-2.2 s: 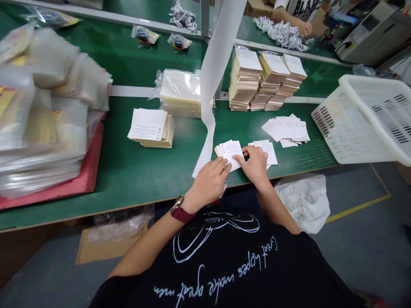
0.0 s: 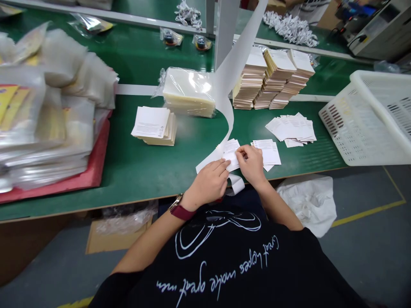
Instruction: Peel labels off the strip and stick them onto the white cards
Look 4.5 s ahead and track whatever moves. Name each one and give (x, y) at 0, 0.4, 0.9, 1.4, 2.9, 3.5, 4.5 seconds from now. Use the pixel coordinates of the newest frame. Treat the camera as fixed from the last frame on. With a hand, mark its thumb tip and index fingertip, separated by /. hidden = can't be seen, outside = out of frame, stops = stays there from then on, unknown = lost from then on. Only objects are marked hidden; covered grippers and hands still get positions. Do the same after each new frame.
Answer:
long white label strip: (222, 101) (229, 107) (231, 107) (229, 102) (227, 100) (228, 99) (212, 88)
small white label: (232, 157) (235, 158) (238, 157) (238, 155) (239, 156) (243, 156) (239, 159)
left hand: (224, 177)/(229, 176) (224, 178)/(228, 175) (225, 178)/(230, 173) (228, 180)/(238, 166) (233, 176)/(243, 163) (225, 184)/(237, 167) (235, 157)/(240, 146)
right hand: (238, 153)/(237, 156) (245, 148)/(244, 142) (243, 152)/(247, 154) (240, 151)/(247, 152) (242, 152)/(246, 151) (249, 151)/(254, 153) (242, 151)/(243, 157)

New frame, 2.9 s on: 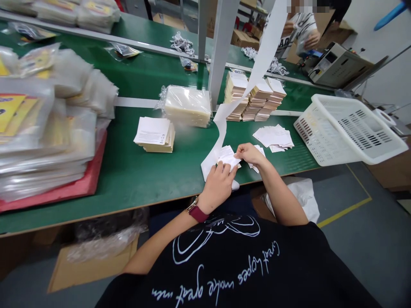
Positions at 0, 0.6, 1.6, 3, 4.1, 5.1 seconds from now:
long white label strip: (222, 113) (223, 111) (211, 100) (213, 109) stops
left hand: (229, 178)/(237, 166) (222, 187)/(232, 170) (229, 162)/(233, 152) stops

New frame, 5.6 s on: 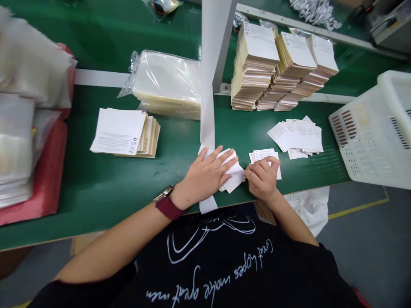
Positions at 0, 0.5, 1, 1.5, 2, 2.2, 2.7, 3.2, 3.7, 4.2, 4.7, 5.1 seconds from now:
small white label: (239, 175) (239, 174) (240, 174) (241, 176) (241, 176) (241, 176) (243, 178) (243, 180) stops
right hand: (250, 171)/(245, 176) (251, 170)/(245, 175) (251, 170)/(246, 176) (252, 171)/(246, 176) (252, 173)/(248, 178) (252, 174)/(248, 178) (254, 178)/(249, 181) (254, 180)/(251, 184) (254, 181)/(251, 184) (255, 183)/(251, 186) stops

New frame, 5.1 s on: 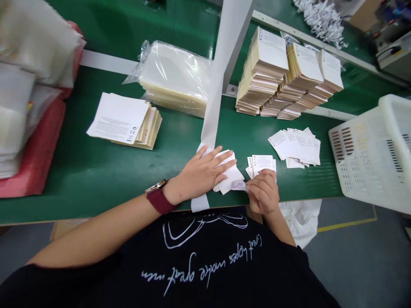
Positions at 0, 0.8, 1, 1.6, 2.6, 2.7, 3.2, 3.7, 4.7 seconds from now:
small white label: (238, 185) (239, 186) (239, 186) (238, 178) (238, 176) (238, 176) (234, 173) (235, 172) (236, 178)
left hand: (225, 176)/(236, 163) (225, 175)/(236, 162) (224, 175)/(235, 162) (225, 176)/(237, 163) (231, 200)/(238, 187) (231, 200)/(238, 187) (229, 198)/(236, 183) (228, 201)/(237, 188) (223, 172)/(236, 165)
right hand: (250, 190)/(245, 192) (251, 192)/(246, 194) (251, 192)/(247, 195) (249, 177)/(247, 180) (243, 171)/(245, 176) (244, 171)/(246, 176) (241, 168)/(243, 171) (240, 168)/(244, 170) (245, 180)/(238, 182)

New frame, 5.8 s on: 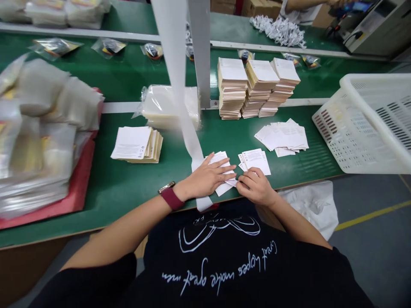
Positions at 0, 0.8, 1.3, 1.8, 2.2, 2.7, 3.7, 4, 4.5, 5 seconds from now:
small white label: (232, 182) (232, 184) (232, 185) (232, 185) (233, 186) (233, 190) (235, 191) stops
right hand: (240, 185)/(236, 189) (239, 188)/(238, 192) (238, 192)/(237, 193) (241, 191)/(236, 193) (241, 195)/(236, 195) (240, 198)/(236, 198) (245, 198)/(240, 199) (245, 199)/(241, 200) (247, 199)/(243, 201) (246, 196)/(244, 198)

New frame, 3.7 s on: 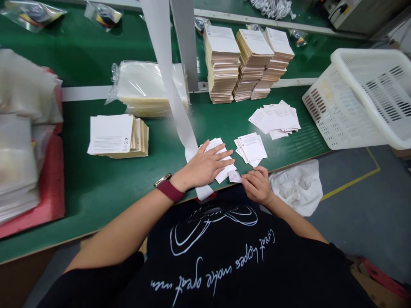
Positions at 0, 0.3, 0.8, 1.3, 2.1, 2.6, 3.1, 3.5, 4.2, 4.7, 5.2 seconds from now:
white printed card: (223, 165) (223, 165) (223, 165) (223, 165) (228, 162) (228, 161) (223, 155) (223, 156) (214, 166) (205, 167) (205, 167)
small white label: (234, 176) (235, 177) (236, 178) (238, 176) (232, 160) (234, 161) (228, 159) (228, 161) (245, 160) (237, 169) (262, 165)
right hand: (245, 182)/(240, 184) (245, 183)/(241, 184) (246, 183)/(242, 185) (245, 180)/(244, 182) (240, 164)/(242, 168) (243, 161)/(244, 166) (236, 163)/(238, 167) (238, 158)/(241, 163) (254, 168)/(254, 167) (247, 181)/(248, 181) (270, 172)/(276, 170)

